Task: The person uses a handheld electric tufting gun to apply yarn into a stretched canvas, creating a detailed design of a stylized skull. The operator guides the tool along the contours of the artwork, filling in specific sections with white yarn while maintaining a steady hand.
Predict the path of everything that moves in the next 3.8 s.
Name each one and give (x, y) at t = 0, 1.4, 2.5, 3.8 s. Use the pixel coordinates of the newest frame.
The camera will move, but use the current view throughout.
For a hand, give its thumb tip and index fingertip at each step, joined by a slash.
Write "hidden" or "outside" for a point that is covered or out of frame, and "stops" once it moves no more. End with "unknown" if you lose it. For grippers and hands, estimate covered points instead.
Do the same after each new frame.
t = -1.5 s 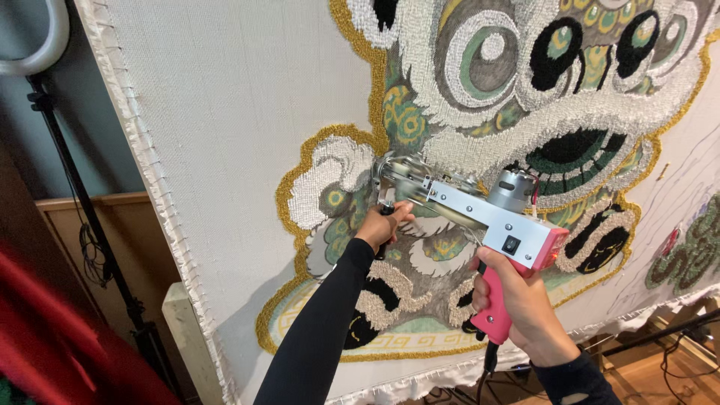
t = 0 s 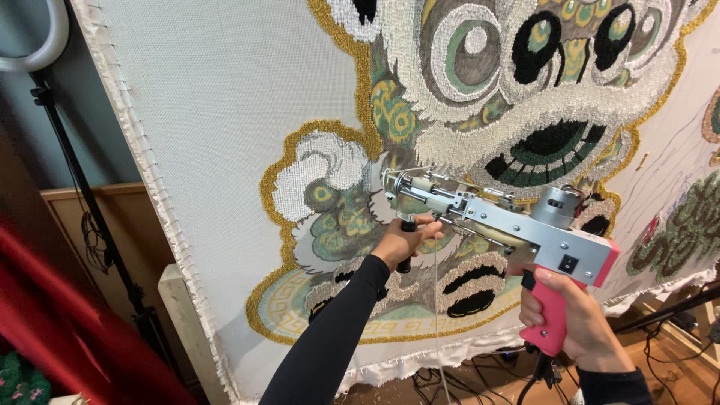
tufting gun with pink handle: (523, 234) (474, 233) (467, 216) (472, 201)
left hand: (437, 225)/(436, 227) (410, 230)/(405, 236) (400, 211)/(398, 211) (396, 194)/(393, 206)
right hand: (542, 273)/(516, 274) (477, 268)/(465, 271) (465, 246)/(461, 259) (470, 234)/(464, 247)

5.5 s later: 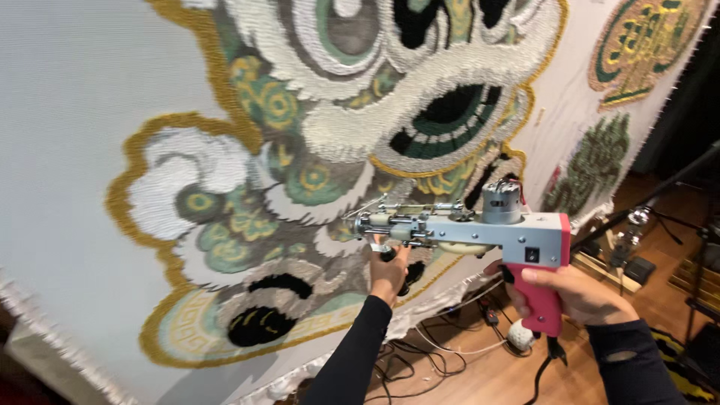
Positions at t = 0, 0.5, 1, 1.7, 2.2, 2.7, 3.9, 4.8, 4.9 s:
tufting gun with pink handle: (481, 234) (494, 283) (433, 310) (386, 241) (370, 224) (428, 228) (484, 197) (496, 214) (490, 214)
white yarn strand: (450, 349) (481, 327) (498, 315) (576, 323) (663, 275) outside hidden (382, 353) (382, 353)
left hand: (405, 245)/(389, 235) (406, 273)/(403, 267) (376, 296)/(375, 286) (359, 227)/(366, 224) (340, 236)/(337, 236) (398, 241)/(386, 229) (409, 217)/(406, 232) (418, 247)/(408, 256) (408, 254)/(403, 272)
right hand: (525, 273)/(507, 274) (531, 321)/(528, 313) (550, 324)/(556, 318) outside unknown

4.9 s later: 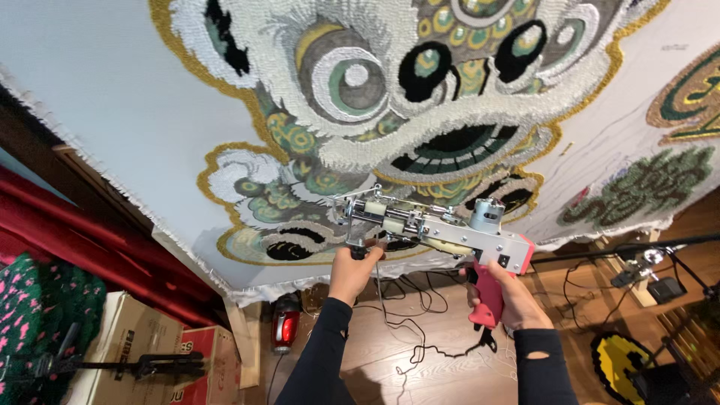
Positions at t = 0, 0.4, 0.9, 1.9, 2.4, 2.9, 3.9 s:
tufting gun with pink handle: (459, 237) (441, 249) (433, 272) (409, 258) (405, 253) (394, 248) (384, 244)
left hand: (380, 249)/(376, 258) (366, 252)/(364, 251) (368, 269)/(365, 266) (350, 258)/(346, 249) (352, 245)/(352, 233) (345, 239)/(343, 238) (339, 231)/(335, 231)
right hand: (491, 261)/(466, 270) (464, 282)/(445, 288) (454, 301)/(439, 307) (421, 285)/(413, 285) (409, 287)/(398, 285) (394, 283)/(388, 283) (378, 277)/(375, 277)

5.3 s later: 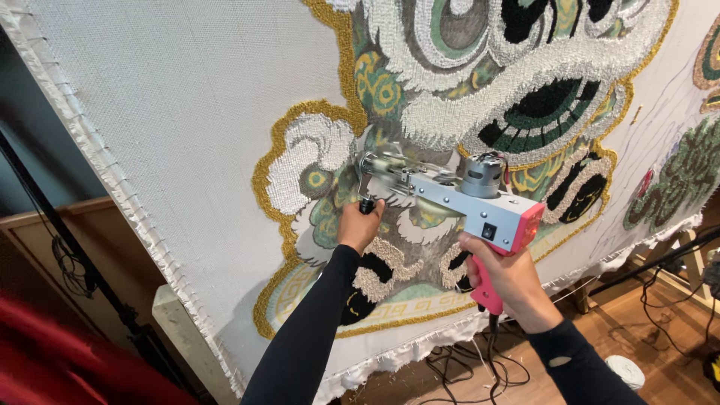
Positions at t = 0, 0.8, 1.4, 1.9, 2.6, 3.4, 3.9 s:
tufting gun with pink handle: (464, 205) (472, 185) (469, 180) (488, 179) (525, 198) (505, 208) (480, 205)
left hand: (382, 203)/(372, 223) (385, 184)/(375, 203) (382, 179)/(372, 198) (411, 178)/(404, 171) (434, 200)/(434, 199) (422, 220)/(427, 225) (410, 210)/(407, 226)
right hand: (465, 241)/(465, 245) (469, 226)/(469, 230) (467, 218)/(465, 226) (494, 216)/(481, 221) (552, 237)/(521, 245) (528, 243)/(505, 254) (489, 240)/(480, 247)

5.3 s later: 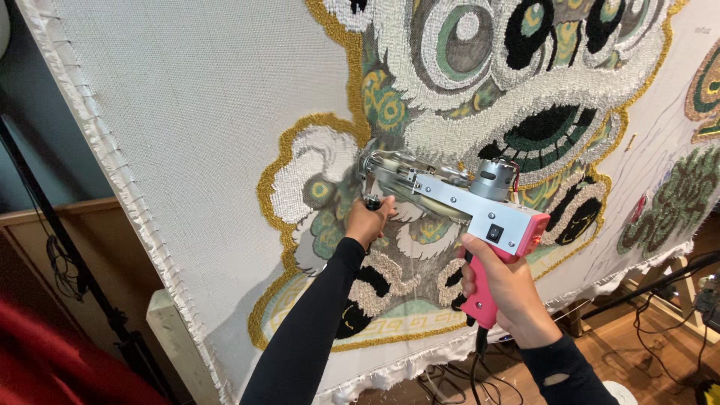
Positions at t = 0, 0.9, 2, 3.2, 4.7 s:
tufting gun with pink handle: (468, 206) (492, 202) (566, 214) (484, 271) (506, 270)
white yarn strand: (419, 304) (419, 304) (439, 315) outside (421, 355)
left hand: (392, 197)/(391, 206) (414, 197)/(411, 192) (457, 217)/(462, 225) (407, 254)/(409, 251) (418, 273)/(409, 278)
right hand: (468, 239)/(467, 248) (493, 241)/(480, 246) (422, 324)/(420, 329) outside/(703, 96) (539, 302)/(528, 312)

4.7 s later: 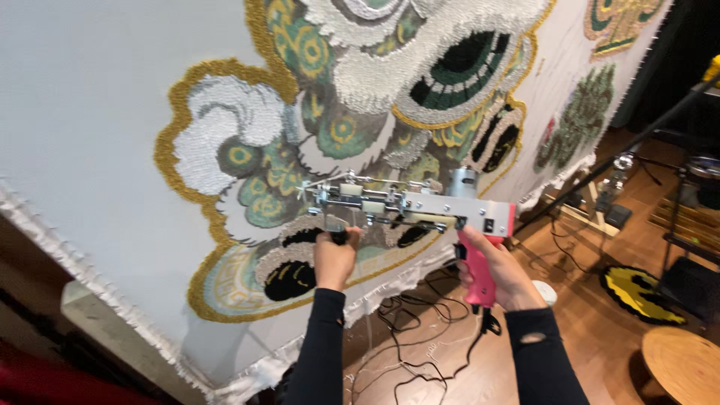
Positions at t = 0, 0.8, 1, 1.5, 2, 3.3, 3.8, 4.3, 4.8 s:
tufting gun with pink handle: (439, 208) (447, 196) (452, 186) (445, 184) (441, 183) (399, 175) (397, 168) (397, 164) (395, 152)
left hand: (358, 228)/(350, 234) (365, 208)/(354, 213) (367, 198)/(356, 203) (364, 196)/(356, 203) (362, 194)/(354, 204) (328, 170)/(331, 183) (324, 167)/(324, 182) (321, 162)/(321, 175) (318, 152)/(320, 168)
right hand: (470, 232)/(463, 244) (468, 224)/(466, 236) (470, 220)/(470, 231) (461, 216)/(461, 227) (454, 213)/(453, 223) (396, 208)/(398, 220) (393, 203)/(395, 214) (393, 198)/(393, 207) (390, 189)/(390, 197)

